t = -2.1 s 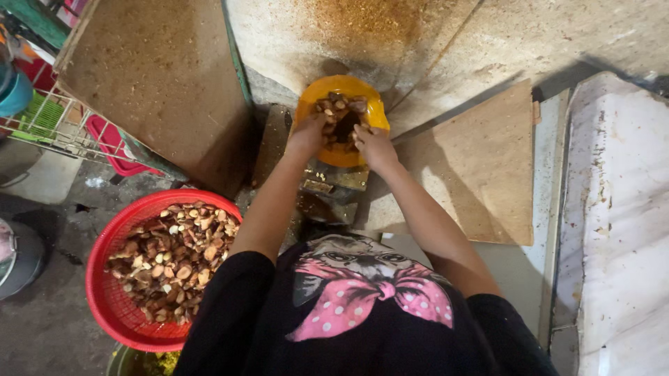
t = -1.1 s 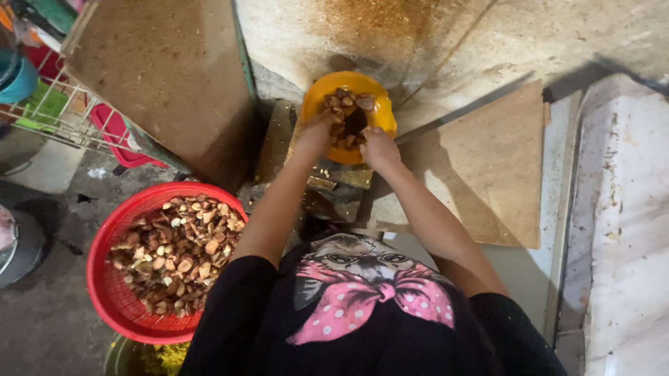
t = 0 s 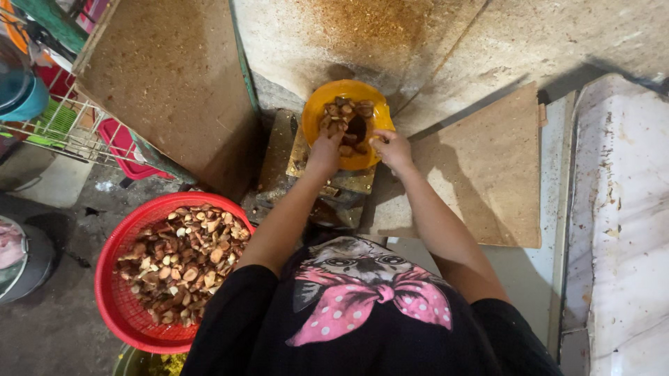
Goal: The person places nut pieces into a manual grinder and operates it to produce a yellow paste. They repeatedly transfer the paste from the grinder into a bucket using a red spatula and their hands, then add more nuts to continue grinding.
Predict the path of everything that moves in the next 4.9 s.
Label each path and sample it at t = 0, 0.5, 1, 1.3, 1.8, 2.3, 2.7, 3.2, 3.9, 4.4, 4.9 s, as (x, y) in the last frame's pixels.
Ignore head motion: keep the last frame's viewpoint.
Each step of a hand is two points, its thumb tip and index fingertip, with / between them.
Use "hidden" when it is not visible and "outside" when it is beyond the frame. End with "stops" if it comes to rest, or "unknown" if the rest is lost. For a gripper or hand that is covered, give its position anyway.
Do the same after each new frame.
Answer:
bunch of brown nut pieces: (346, 119) (341, 115) (341, 115) (341, 115) (341, 115) (340, 111) (341, 111) (332, 123) hidden hidden hidden
left hand: (334, 151)/(341, 131) (337, 157)/(342, 153) (343, 165)/(345, 146) (339, 159)/(345, 144) (339, 161)/(341, 152) (340, 160)/(345, 151) (339, 161)/(345, 151) (336, 129)/(319, 123) (331, 133)/(329, 127) (334, 131)/(323, 119) (337, 141)/(340, 129)
right hand: (372, 141)/(375, 134) (370, 144)/(372, 135) (365, 154)/(356, 143) (367, 142)/(368, 132) (356, 129)/(357, 130) (369, 119)/(367, 118) (374, 123)/(373, 124) (347, 109)/(357, 102) (330, 116)/(333, 117) (361, 140)/(361, 129) (357, 157)/(357, 138)

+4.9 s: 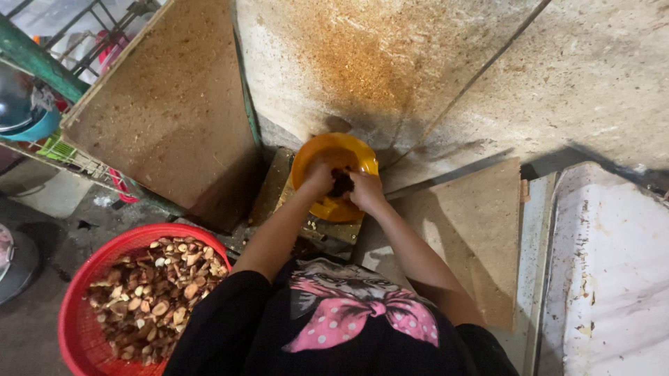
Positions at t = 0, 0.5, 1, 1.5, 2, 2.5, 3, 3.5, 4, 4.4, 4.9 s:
yellow plastic funnel lid: (336, 176) (334, 177) (329, 150) (328, 178) (155, 230) (97, 267) (146, 215) (295, 153) (287, 151) (305, 152) (313, 154)
red spatula: hidden hidden (132, 336) (132, 336) (132, 336) (170, 297) (220, 256) (350, 143) (355, 138) (363, 153) (364, 137)
left hand: (332, 178)/(335, 167) (295, 170)/(295, 160) (207, 201)/(205, 192) (152, 259)/(148, 253) (131, 255)/(130, 247) (72, 295)/(67, 284) (132, 256)/(123, 227) (263, 161)/(258, 151) (255, 163)/(252, 156) (272, 158)/(267, 154) (284, 157)/(271, 148)
right hand: (347, 195)/(349, 177) (372, 160)/(372, 154) (344, 183)/(343, 184) (341, 203)/(348, 201) (200, 263)/(204, 250) (204, 303)/(201, 294) (267, 261)/(280, 233) (370, 160)/(373, 161) (365, 148)/(356, 149) (368, 157)/(375, 157) (382, 151)/(381, 150)

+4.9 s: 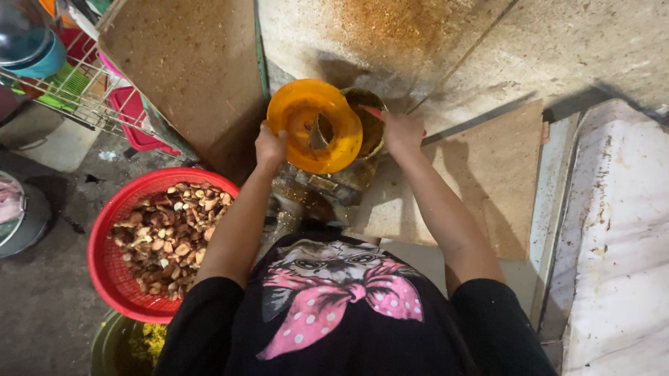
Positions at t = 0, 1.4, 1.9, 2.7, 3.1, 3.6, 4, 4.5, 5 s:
yellow plastic funnel lid: (315, 126) (296, 122) (316, 144) (343, 127) (311, 101) (328, 103) (342, 115) (332, 91) (327, 92)
red spatula: (374, 113) hidden hidden hidden (376, 121) (379, 115) (384, 96) (355, 134) (362, 125)
left hand: (283, 131)/(268, 121) (260, 129)/(257, 123) (284, 127)/(289, 123) (302, 136)/(292, 134) (283, 122)/(277, 104) (294, 134)/(305, 130) (310, 140)/(320, 139) (309, 128)/(312, 129) (305, 135)/(309, 135)
right hand: (391, 123)/(389, 121) (373, 148)/(374, 149) (366, 149)/(369, 139) (379, 147)/(391, 139) (375, 140)/(381, 128) (380, 144)/(382, 131) (385, 126)/(388, 112) (368, 160)/(369, 138) (370, 144)/(371, 120)

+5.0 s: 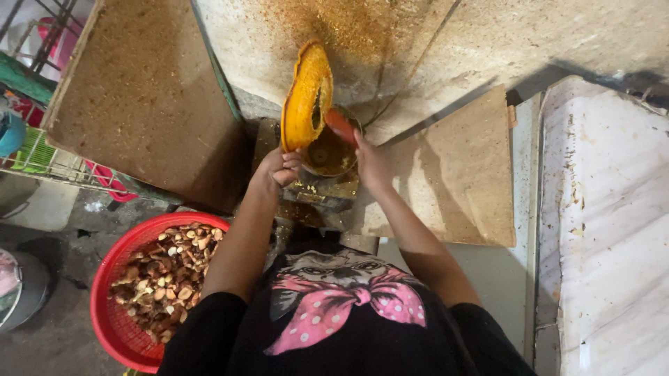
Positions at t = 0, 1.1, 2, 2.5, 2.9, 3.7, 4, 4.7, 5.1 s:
yellow plastic funnel lid: (307, 98) (305, 91) (309, 83) (285, 122) (282, 113) (285, 130) (282, 127) (271, 121) (276, 120)
red spatula: (343, 128) (354, 109) (347, 147) hidden hidden (345, 110) hidden hidden hidden
left hand: (294, 143)/(298, 143) (293, 138)/(305, 140) (285, 126)/(288, 131) (247, 147)/(248, 141) (247, 139)/(248, 135) (245, 142)/(247, 138) (242, 143)/(244, 135) (239, 147)/(241, 146) (242, 143)/(244, 139)
right hand: (357, 142)/(354, 119) (360, 132)/(365, 107) (368, 161)/(361, 149) (358, 115)/(361, 121) (330, 134)/(329, 130) (359, 116)/(364, 114) (359, 136)/(361, 138) (352, 166)/(350, 163) (338, 163)/(340, 165)

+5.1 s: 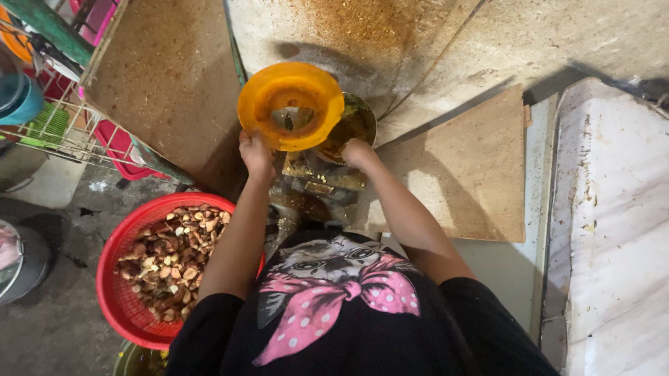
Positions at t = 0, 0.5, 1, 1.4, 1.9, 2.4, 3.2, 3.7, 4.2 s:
yellow plastic funnel lid: (291, 107) (295, 102) (298, 103) (293, 97) (292, 101) (310, 99) (297, 122) (281, 147) (284, 148)
red spatula: hidden (350, 132) (364, 118) (361, 126) (357, 135) (352, 146) (365, 108) (356, 117) hidden
left hand: (255, 128)/(256, 125) (260, 123)/(265, 124) (265, 128)/(267, 126) (258, 126)/(261, 126) (258, 129)/(260, 126) (273, 124)/(276, 121) (260, 137)/(260, 132) (237, 151)/(241, 144) (241, 148)/(243, 140)
right hand: (348, 155)/(350, 158) (366, 148)/(362, 140) (369, 135)/(368, 136) (356, 119)/(353, 120) (331, 125)/(331, 120) (354, 153)/(351, 147) (380, 120)/(382, 122) (369, 128)/(371, 129) (367, 139)/(368, 140)

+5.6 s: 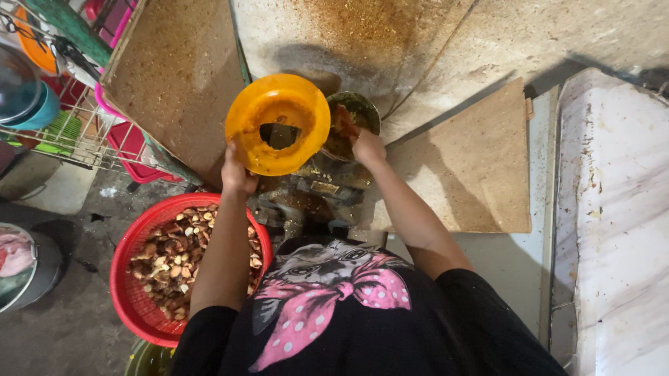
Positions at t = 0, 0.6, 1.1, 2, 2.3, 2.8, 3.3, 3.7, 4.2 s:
yellow plastic funnel lid: (278, 124) (271, 150) (273, 151) (292, 153) (301, 150) (295, 163) (276, 145) (267, 137) (263, 134)
red spatula: (347, 124) (342, 132) (338, 138) (370, 116) (376, 125) (348, 118) (343, 130) (340, 139) (336, 150)
left hand: (233, 144)/(244, 138) (228, 161)/(241, 156) (231, 158)/(248, 151) (255, 149)/(267, 147) (262, 142)/(275, 140) (256, 156)/(267, 151) (231, 147)/(246, 139) (224, 146)/(237, 137) (221, 149)/(239, 137)
right hand: (353, 139)/(354, 131) (359, 131)/(358, 130) (338, 144)/(336, 139) (380, 132)/(377, 119) (384, 139)/(383, 121) (354, 116)/(358, 114) (359, 127)/(362, 129) (364, 149)/(364, 148) (347, 151)/(350, 153)

